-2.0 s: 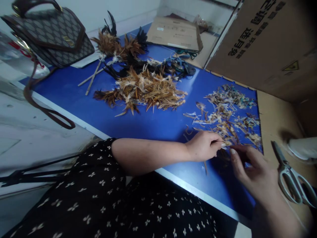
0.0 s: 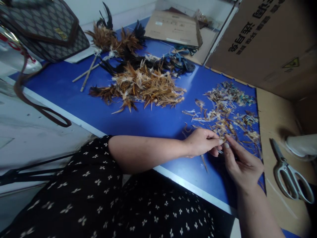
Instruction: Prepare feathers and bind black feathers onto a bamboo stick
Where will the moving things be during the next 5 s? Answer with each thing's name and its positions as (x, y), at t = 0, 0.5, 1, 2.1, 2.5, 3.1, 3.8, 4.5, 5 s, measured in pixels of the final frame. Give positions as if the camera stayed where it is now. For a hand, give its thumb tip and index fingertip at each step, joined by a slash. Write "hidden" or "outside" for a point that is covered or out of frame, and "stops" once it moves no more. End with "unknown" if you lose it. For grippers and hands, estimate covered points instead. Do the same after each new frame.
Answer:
small brown feather bunch: (222, 140) (222, 141) (223, 142) (226, 150) (225, 144) (215, 139) (220, 140) (221, 145) (219, 134)
left hand: (229, 143)/(221, 146) (224, 143)/(220, 148) (227, 145)/(220, 148) (238, 157)/(227, 154) (229, 146)/(222, 149) (229, 133)/(223, 132) (234, 136)/(227, 137) (233, 140)/(227, 138) (229, 129)/(224, 130)

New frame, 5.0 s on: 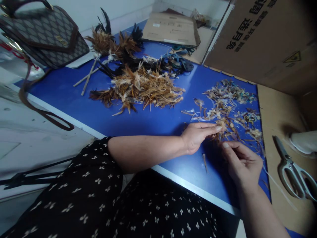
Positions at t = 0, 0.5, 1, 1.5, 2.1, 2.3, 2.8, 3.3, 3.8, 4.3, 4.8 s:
small brown feather bunch: (218, 133) (218, 140) (216, 146) (216, 148) (232, 158) (231, 149) (224, 143) (223, 138) (223, 138) (219, 136) (223, 139)
left hand: (228, 127)/(223, 128) (230, 134)/(224, 138) (233, 142)/(224, 145) (228, 146)/(221, 149) (231, 160)/(227, 163) (234, 150)/(228, 153) (222, 152)/(217, 158) (222, 139)/(220, 139) (232, 140)/(221, 140) (224, 135)/(217, 136) (225, 139)/(220, 139)
right hand: (223, 145)/(224, 144) (235, 144)/(236, 135) (237, 146)/(235, 136) (240, 147)/(239, 139) (234, 148)/(228, 143) (236, 147)/(231, 145) unknown

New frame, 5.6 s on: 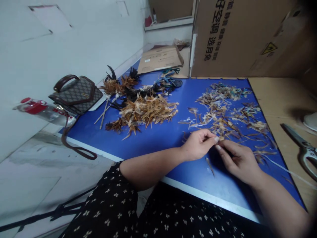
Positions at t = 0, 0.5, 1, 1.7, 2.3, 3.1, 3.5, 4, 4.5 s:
small brown feather bunch: (220, 139) (219, 140) (223, 140) (218, 151) (221, 156) (224, 156) (220, 155) (219, 158) (218, 148)
left hand: (224, 139)/(215, 141) (223, 139)/(214, 141) (223, 139)/(219, 139) (222, 147)/(226, 144) (224, 151)/(225, 150) (225, 149)/(223, 150) (229, 154)/(220, 144) (234, 162)/(221, 154) (227, 147)/(218, 143)
right hand: (217, 148)/(217, 153) (215, 149)/(216, 157) (222, 138)/(223, 141) (226, 142)/(225, 144) (226, 144)/(225, 147) unknown

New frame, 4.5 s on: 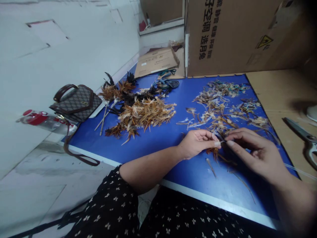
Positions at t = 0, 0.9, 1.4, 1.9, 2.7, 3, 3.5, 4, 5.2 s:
small brown feather bunch: (217, 148) (215, 147) (216, 144) (216, 140) (206, 132) (211, 137) (212, 144) (210, 145) (216, 139)
left hand: (225, 146)/(217, 142) (225, 149)/(211, 144) (226, 149)/(208, 141) (225, 142)/(211, 139) (213, 131)/(203, 132) (216, 134)/(208, 134) (221, 141)/(210, 138) (220, 142)/(209, 139) (221, 147)/(216, 144)
right hand: (229, 142)/(228, 142) (219, 145)/(218, 141) (218, 145)/(222, 144) (215, 145)/(217, 139) (220, 140)/(220, 140) (220, 141)/(221, 142) (222, 144)/(226, 150) (219, 145)/(222, 151) (219, 138)/(221, 143)

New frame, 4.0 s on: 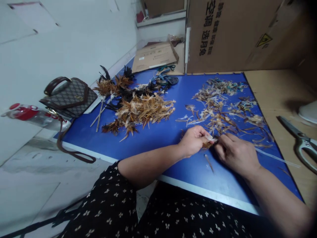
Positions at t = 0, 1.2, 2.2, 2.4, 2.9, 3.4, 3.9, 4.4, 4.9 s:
small brown feather bunch: (209, 142) (214, 137) (214, 134) (213, 135) (212, 133) (211, 134) (211, 137) (212, 137) (211, 134)
left hand: (219, 139)/(208, 137) (220, 144)/(214, 142) (215, 139)/(213, 139) (213, 138)/(211, 137) (217, 137)/(210, 135) (212, 136)/(210, 134) (209, 138)/(211, 136) (214, 139)/(213, 139) (209, 134)/(207, 138)
right hand: (217, 142)/(220, 148) (218, 135)/(219, 140) (217, 140)/(213, 132) (216, 142)/(215, 139) (214, 143)/(210, 140) (214, 144)/(210, 140) (214, 140)/(215, 142) (214, 138)/(215, 139) (216, 137)/(218, 137)

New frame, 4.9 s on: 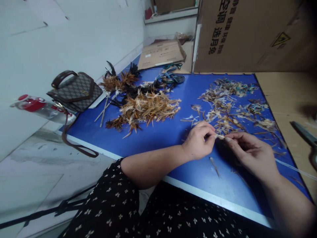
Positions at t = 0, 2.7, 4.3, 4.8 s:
small brown feather bunch: (218, 136) (212, 119) (209, 119) (172, 105)
large silver scissors: (313, 143) (250, 157) hidden hidden
left hand: (216, 136)/(214, 139) (219, 122)/(209, 124) (217, 120)/(207, 123) (171, 104)/(173, 105)
right hand: (224, 140)/(225, 139) (243, 176)/(249, 181) unknown

